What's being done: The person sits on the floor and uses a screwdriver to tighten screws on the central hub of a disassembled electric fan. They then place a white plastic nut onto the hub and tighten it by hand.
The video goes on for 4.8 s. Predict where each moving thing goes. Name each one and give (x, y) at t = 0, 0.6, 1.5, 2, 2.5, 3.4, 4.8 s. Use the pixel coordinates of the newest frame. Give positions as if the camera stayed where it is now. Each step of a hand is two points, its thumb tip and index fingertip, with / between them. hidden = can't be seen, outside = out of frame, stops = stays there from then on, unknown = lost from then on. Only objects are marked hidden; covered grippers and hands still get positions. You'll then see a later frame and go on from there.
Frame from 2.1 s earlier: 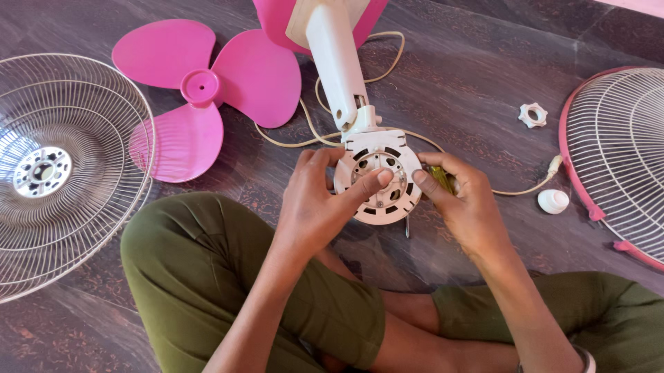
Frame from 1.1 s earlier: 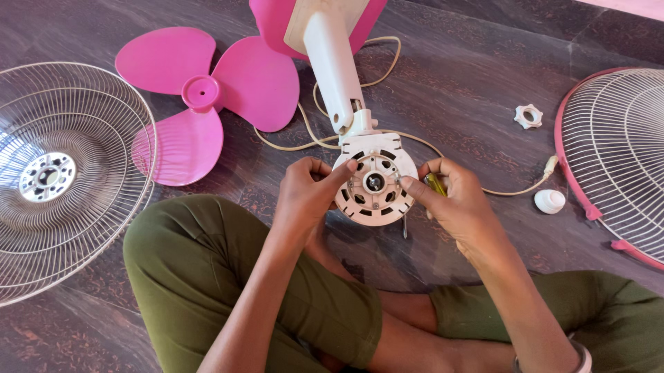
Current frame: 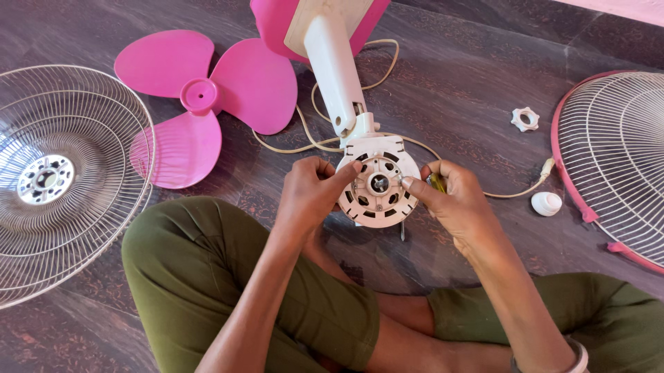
yellow screwdriver: (438, 183) (457, 182) (437, 166) (435, 166) stops
right hand: (404, 181)/(413, 182) (456, 160)/(448, 128) (448, 160)/(455, 139) (445, 159)/(453, 137) (437, 162)/(441, 138) (441, 170)/(443, 144) (436, 160)/(457, 135)

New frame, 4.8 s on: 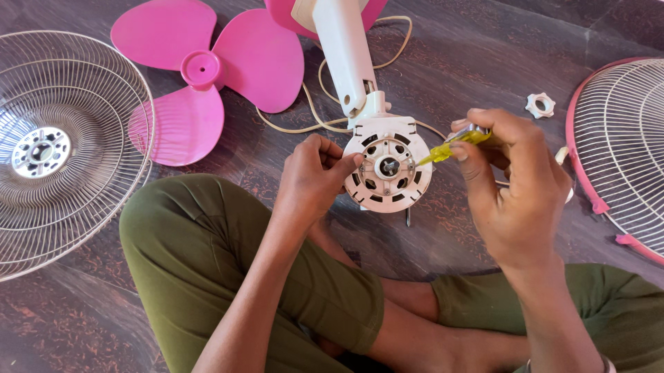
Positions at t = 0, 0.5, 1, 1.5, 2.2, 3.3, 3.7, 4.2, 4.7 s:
yellow screwdriver: (450, 148) (448, 148) (445, 150) (442, 151) (447, 151) (423, 154) (419, 158) (414, 155) (422, 151)
left hand: (360, 156)/(341, 159) (360, 157)/(341, 159) (360, 156)/(340, 158) (360, 156)/(340, 159) (359, 156)/(339, 159) (360, 156)/(338, 148) (356, 158)/(344, 133) (351, 164)/(344, 148) (354, 165)/(343, 148)
right hand: (456, 141)/(481, 115) (454, 141)/(478, 116) (449, 146)/(471, 118) (443, 148)/(470, 120) (449, 147)/(474, 119) (415, 164)/(424, 121) (432, 169)/(429, 126) (442, 174)/(420, 123) (444, 159)/(432, 122)

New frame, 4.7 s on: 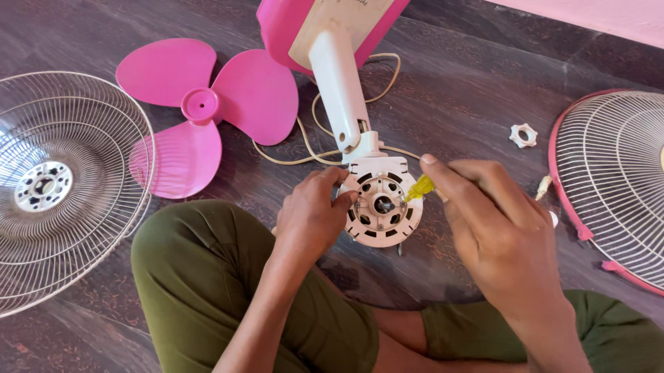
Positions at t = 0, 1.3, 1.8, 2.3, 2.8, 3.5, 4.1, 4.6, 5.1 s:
yellow screwdriver: (421, 188) (432, 186) (433, 193) (428, 194) (429, 195) (415, 200) (428, 192) (417, 194) (419, 196)
right hand: (443, 195)/(430, 161) (452, 194)/(443, 157) (423, 192)/(442, 170) (425, 207)/(430, 173) (420, 201)/(439, 180) (411, 220)/(410, 172) (403, 199)/(428, 148) (410, 211)/(414, 158) (412, 204)/(420, 169)

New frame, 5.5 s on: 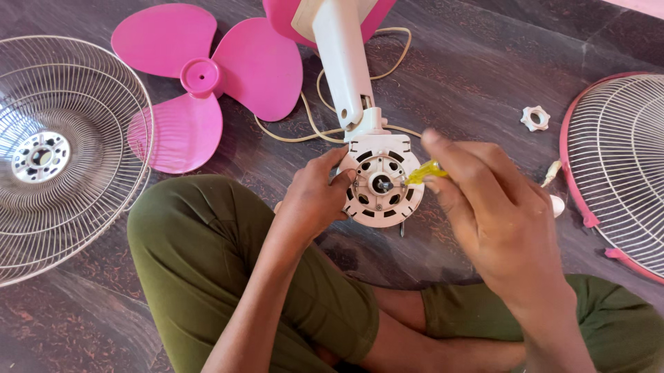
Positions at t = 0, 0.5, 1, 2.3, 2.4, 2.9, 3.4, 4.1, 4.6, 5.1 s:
yellow screwdriver: (424, 172) (420, 168) (426, 170) (437, 166) (434, 155) (429, 166) (434, 169) (459, 174) (429, 208) (426, 208)
right hand: (423, 182)/(429, 135) (427, 172)/(428, 143) (404, 187)/(434, 153) (425, 168)/(442, 131) (436, 164)/(448, 112) (425, 183)/(432, 134) (422, 187)/(436, 145) (448, 178)/(482, 144) (420, 215)/(447, 190) (411, 214)/(443, 188)

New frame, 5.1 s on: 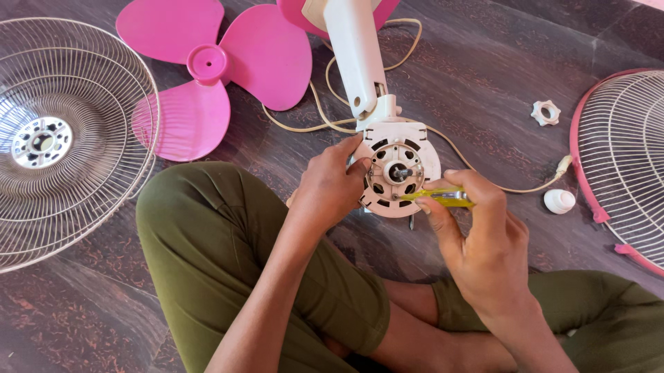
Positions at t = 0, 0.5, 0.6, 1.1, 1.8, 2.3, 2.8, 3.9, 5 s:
yellow screwdriver: (439, 197) (439, 198) (439, 195) (432, 195) (429, 198) (427, 198) (416, 195) (424, 191) (429, 195)
right hand: (423, 203)/(457, 176) (423, 206)/(454, 173) (421, 205)/(454, 169) (420, 207)/(446, 166) (417, 213)/(442, 173) (420, 211)/(441, 175) (395, 202)/(415, 170) (442, 184)/(447, 170) (437, 208)/(456, 178)

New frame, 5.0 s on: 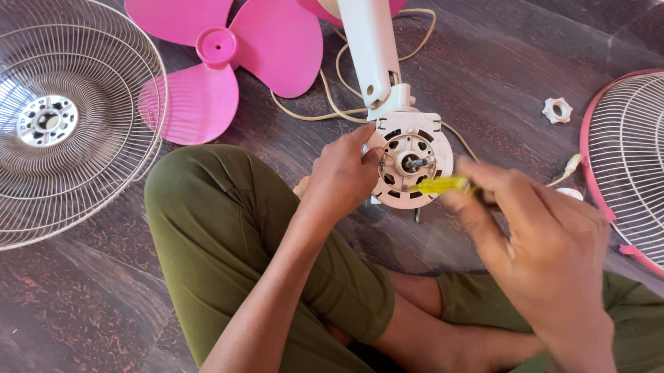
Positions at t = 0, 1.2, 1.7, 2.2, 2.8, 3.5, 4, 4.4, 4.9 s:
yellow screwdriver: (444, 185) (443, 188) (435, 188) (440, 183) (424, 181) (424, 184) (436, 180) (427, 183) (429, 174)
right hand: (452, 199)/(473, 169) (431, 194)/(453, 174) (434, 197)/(441, 169) (436, 194)/(455, 168) (431, 190)/(436, 159) (428, 177)/(438, 164) (440, 189)/(449, 150) (448, 206)/(440, 156) (431, 174)/(442, 157)

